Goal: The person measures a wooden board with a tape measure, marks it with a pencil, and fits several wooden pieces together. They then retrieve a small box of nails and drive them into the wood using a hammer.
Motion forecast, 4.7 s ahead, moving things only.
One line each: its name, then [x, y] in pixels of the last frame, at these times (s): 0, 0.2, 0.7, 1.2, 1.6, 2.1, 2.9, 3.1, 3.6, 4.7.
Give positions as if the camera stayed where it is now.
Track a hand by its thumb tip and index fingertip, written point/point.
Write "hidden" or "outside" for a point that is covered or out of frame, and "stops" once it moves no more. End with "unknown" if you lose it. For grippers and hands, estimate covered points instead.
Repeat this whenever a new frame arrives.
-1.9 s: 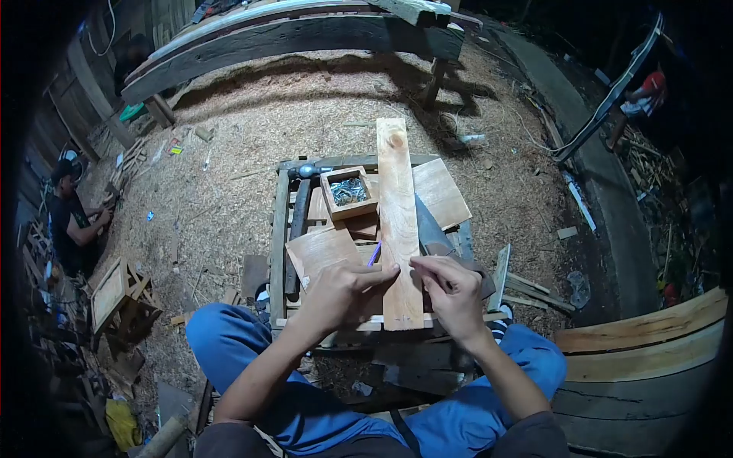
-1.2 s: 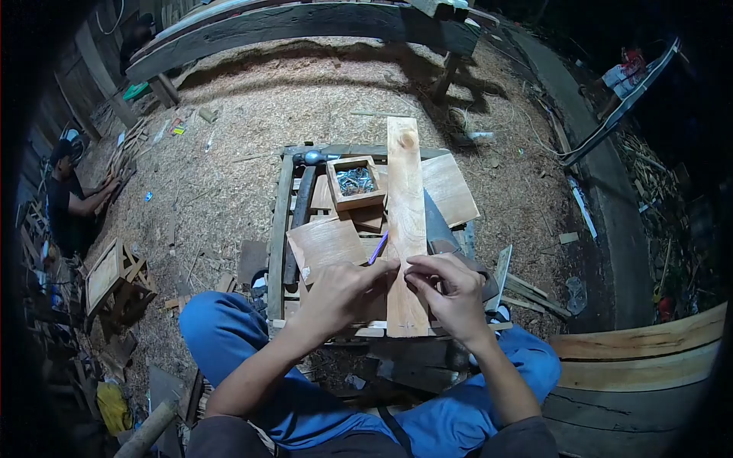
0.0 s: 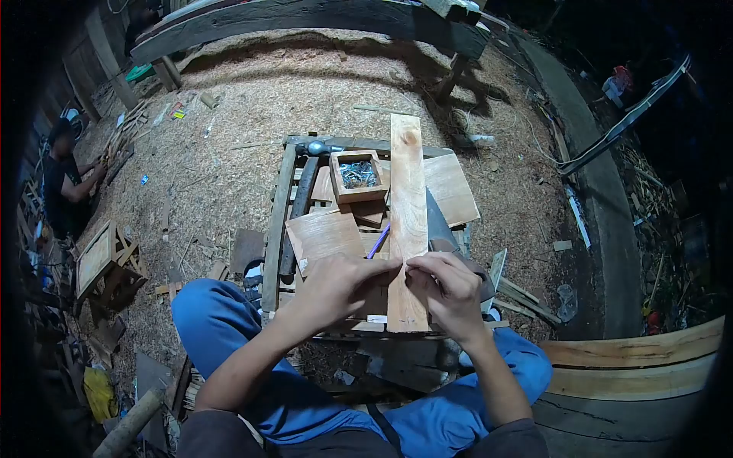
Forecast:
long wooden board with attached crosspiece: [409, 222] [411, 222] [415, 223] [415, 222] [415, 222] [412, 223] [413, 224] [412, 223] [411, 217] [414, 202]
small metal nail: [404, 263] [405, 264] [429, 254] [409, 262] [412, 259] [406, 268] [404, 265] [404, 266] [407, 259] [408, 261]
left hand: [376, 291]/[400, 258] [374, 289]/[400, 260] [376, 286]/[399, 250] [381, 281]/[396, 251] [376, 281]/[389, 248] [378, 283]/[396, 262] [398, 291]/[400, 260] [400, 292]/[401, 260] [329, 237]/[325, 210] [301, 197]/[291, 176]
right hand: [417, 274]/[414, 261] [417, 276]/[413, 262] [434, 259]/[436, 242] [415, 274]/[417, 254] [416, 272]/[418, 253] [414, 278]/[416, 263] [412, 277]/[413, 263] [411, 277]/[412, 260] [410, 274]/[415, 252] [412, 273]/[417, 252]

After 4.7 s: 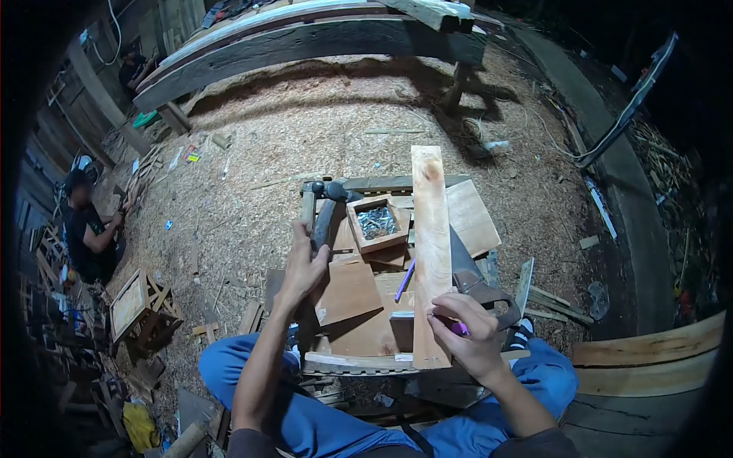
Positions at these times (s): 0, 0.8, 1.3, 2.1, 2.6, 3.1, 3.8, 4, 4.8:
long wooden board with attached crosspiece: [432, 254] [435, 261] [427, 269] [476, 282] [479, 304] stops
ball-peen hammer: [322, 227] [299, 228] [329, 254] [371, 305] [426, 321] [456, 319] [448, 309] [460, 314] [514, 357]
small metal nail: [431, 309] [430, 314] [430, 321] [465, 320] [464, 335] [474, 343] [447, 329] [449, 333] [467, 339]
left hand: [324, 247]/[311, 228] [308, 255]/[277, 239] [342, 279]/[302, 252] [377, 324]/[348, 287] [421, 341]/[405, 303] [452, 338]/[439, 311] [443, 327]/[439, 327] [449, 339]/[444, 336] [463, 340]/[462, 332]
right hand: [435, 319]/[438, 301] [435, 320]/[439, 309] [434, 327]/[438, 317] [463, 324]/[468, 319] [465, 339]/[470, 334] [477, 345]/[481, 340] [449, 333]/[462, 325] [450, 323]/[449, 309] [499, 331]/[500, 325]

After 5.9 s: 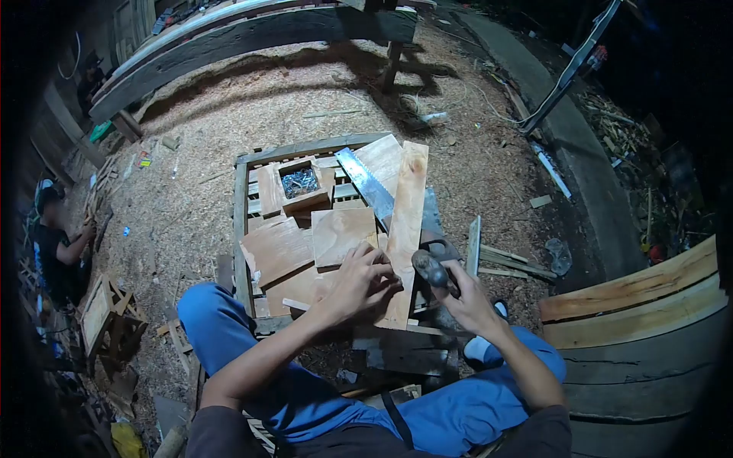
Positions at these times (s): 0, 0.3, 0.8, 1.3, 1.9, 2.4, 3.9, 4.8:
long wooden board with attached crosspiece: [405, 232] [407, 239] [406, 242] [407, 244] [405, 245] [406, 243] [411, 231] [394, 213]
ball-peen hammer: [444, 283] [452, 280] [449, 285] [445, 288] [442, 291] [440, 294] [460, 257] [431, 252]
left hand: [393, 288]/[392, 279] [390, 287]/[391, 279] [388, 288]/[389, 279] [390, 288]/[389, 276] [389, 291]/[389, 280] [390, 288]/[387, 278] [407, 298]/[393, 239] [399, 272]/[380, 218]
right hand: [433, 288]/[439, 268] [443, 291]/[445, 265] [432, 296]/[440, 260] [426, 295]/[435, 259] [426, 299]/[431, 262] [425, 301]/[432, 263] [441, 269]/[465, 232] [418, 259]/[440, 225]

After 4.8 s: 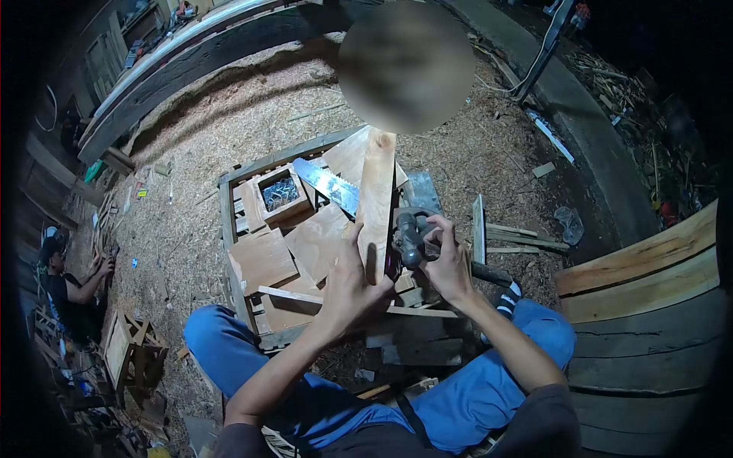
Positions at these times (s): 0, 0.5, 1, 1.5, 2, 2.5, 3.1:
long wooden board with attached crosspiece: [374, 213] [448, 235] [458, 257] [452, 263] stops
ball-peen hammer: [424, 246] [501, 272] [498, 299] [476, 304] [468, 312] stops
left hand: [389, 273]/[360, 221] [421, 313]/[402, 258] [436, 318]/[428, 273] [415, 323]/[410, 297] [417, 314]/[409, 298] stops
right hand: [412, 255]/[429, 217] [481, 270]/[503, 247] [477, 302]/[494, 278] [450, 313]/[466, 282] [446, 316]/[461, 288] stops

